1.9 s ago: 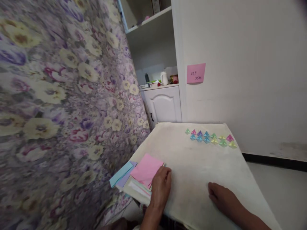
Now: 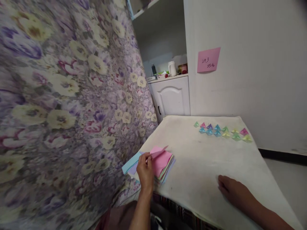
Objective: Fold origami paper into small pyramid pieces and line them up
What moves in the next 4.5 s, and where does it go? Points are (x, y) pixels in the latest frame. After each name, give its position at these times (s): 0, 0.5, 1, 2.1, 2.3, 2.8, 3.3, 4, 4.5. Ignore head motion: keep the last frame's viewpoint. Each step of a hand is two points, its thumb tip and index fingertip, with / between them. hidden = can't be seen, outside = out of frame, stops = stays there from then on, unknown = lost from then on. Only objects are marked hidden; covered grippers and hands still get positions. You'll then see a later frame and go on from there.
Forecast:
pink origami paper sheet: (157, 153) (205, 162) (221, 167) (219, 176) (216, 175) (218, 178) (225, 178) (212, 164) (208, 165)
left hand: (150, 157)/(152, 155) (203, 186)/(211, 182) (206, 181)/(211, 176) (214, 167)/(212, 172) (212, 165)/(210, 170) (218, 168)/(218, 169) (221, 170)/(215, 177) (210, 163)/(207, 171) (210, 161)/(210, 165)
right hand: (222, 186)/(223, 189) (234, 156)/(217, 166) (236, 165)/(227, 163) (226, 168)/(225, 158) (227, 169)/(222, 157) (225, 169)/(225, 166) (229, 159)/(236, 167) (221, 174)/(220, 171) (221, 178)/(221, 175)

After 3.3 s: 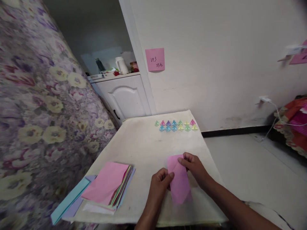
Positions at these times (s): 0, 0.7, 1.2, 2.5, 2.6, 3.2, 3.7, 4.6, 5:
pink origami paper sheet: (179, 178) (168, 168) (164, 171) (163, 167) (163, 167) (160, 170) (160, 168) (163, 168) (163, 166)
left hand: (174, 173)/(170, 181) (164, 168)/(163, 178) (164, 168)/(166, 170) (166, 169)/(167, 174) (167, 169)/(169, 172) (165, 169)/(165, 165) (166, 170)/(171, 180) (170, 172)/(175, 181) (169, 171)/(173, 181)
right hand: (180, 159)/(185, 164) (174, 177)/(174, 173) (175, 181)/(175, 177) (176, 167)/(178, 174) (176, 168)/(178, 175) (181, 173)/(173, 165) (177, 172)/(174, 172) (177, 169)/(179, 167) (179, 167)/(178, 162)

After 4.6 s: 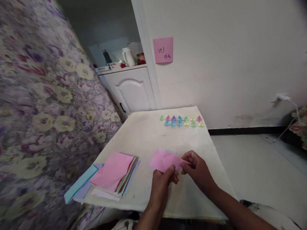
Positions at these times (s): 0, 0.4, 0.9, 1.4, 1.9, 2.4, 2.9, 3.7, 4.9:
pink origami paper sheet: (167, 161) (167, 160) (175, 160) (175, 156) (174, 158) (174, 158) (165, 157) (166, 157) (176, 158)
left hand: (174, 165)/(179, 175) (173, 164)/(176, 175) (178, 169)/(176, 164) (176, 167)/(173, 164) (175, 167)/(172, 169) (174, 165)/(172, 162) (170, 162)/(170, 166) (170, 162)/(169, 164) (172, 163)/(173, 162)
right hand: (181, 163)/(184, 162) (183, 162)/(183, 156) (181, 163)/(187, 168) (182, 160)/(186, 166) (181, 162)/(184, 168) (180, 161)/(184, 166) (178, 169)/(182, 172) (184, 159)/(183, 160) (181, 164)/(183, 167)

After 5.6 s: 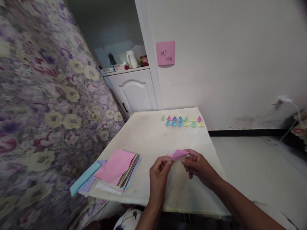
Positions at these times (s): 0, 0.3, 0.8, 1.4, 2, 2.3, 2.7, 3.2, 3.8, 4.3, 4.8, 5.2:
pink origami paper sheet: (178, 155) (173, 155) (173, 156) (174, 157) (175, 156) (175, 156) (178, 159) (182, 162) (187, 159) (181, 165) (181, 167) (182, 171)
left hand: (172, 161)/(173, 161) (174, 166)/(175, 166) (171, 165)/(167, 160) (176, 164)/(171, 157) (176, 162)/(171, 157) (177, 162)/(172, 158) (184, 166)/(179, 161) (186, 170)/(184, 167) (181, 166)/(181, 174) (187, 172)/(185, 175) (188, 171)/(189, 177) (191, 176)/(193, 180)
right hand: (183, 161)/(179, 155) (183, 162)/(184, 162) (180, 163)/(186, 163) (182, 161)/(182, 155) (184, 158)/(185, 152) (193, 152)/(192, 147) (184, 163)/(184, 164) (184, 166)/(187, 166) (189, 159)/(193, 161) (185, 168)/(187, 169) (189, 169)/(188, 170) (191, 172)/(191, 173)

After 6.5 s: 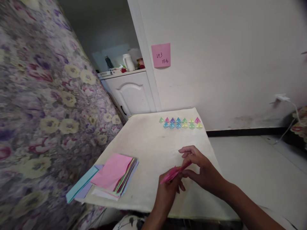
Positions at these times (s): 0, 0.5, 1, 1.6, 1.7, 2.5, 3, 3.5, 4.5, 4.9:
left hand: (183, 172)/(186, 172) (184, 174)/(187, 182) (185, 174)/(188, 173) (184, 174)/(187, 174) (185, 175)/(189, 177) (181, 173)/(183, 172) (182, 176)/(187, 173) (177, 172)/(185, 177) (171, 174)/(174, 176) (174, 171)/(179, 170)
right hand: (185, 171)/(184, 170) (186, 173)/(180, 175) (186, 174)/(180, 174) (186, 173)/(183, 174) (186, 173)/(182, 174) (187, 169)/(186, 171) (187, 167)/(185, 172) (188, 174)/(186, 178) (181, 172)/(179, 173) (179, 171)/(176, 160)

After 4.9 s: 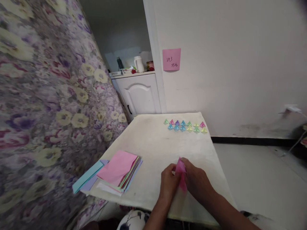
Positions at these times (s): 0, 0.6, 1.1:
right hand: (183, 172)/(180, 161) (188, 171)/(184, 173) (189, 171)/(182, 170)

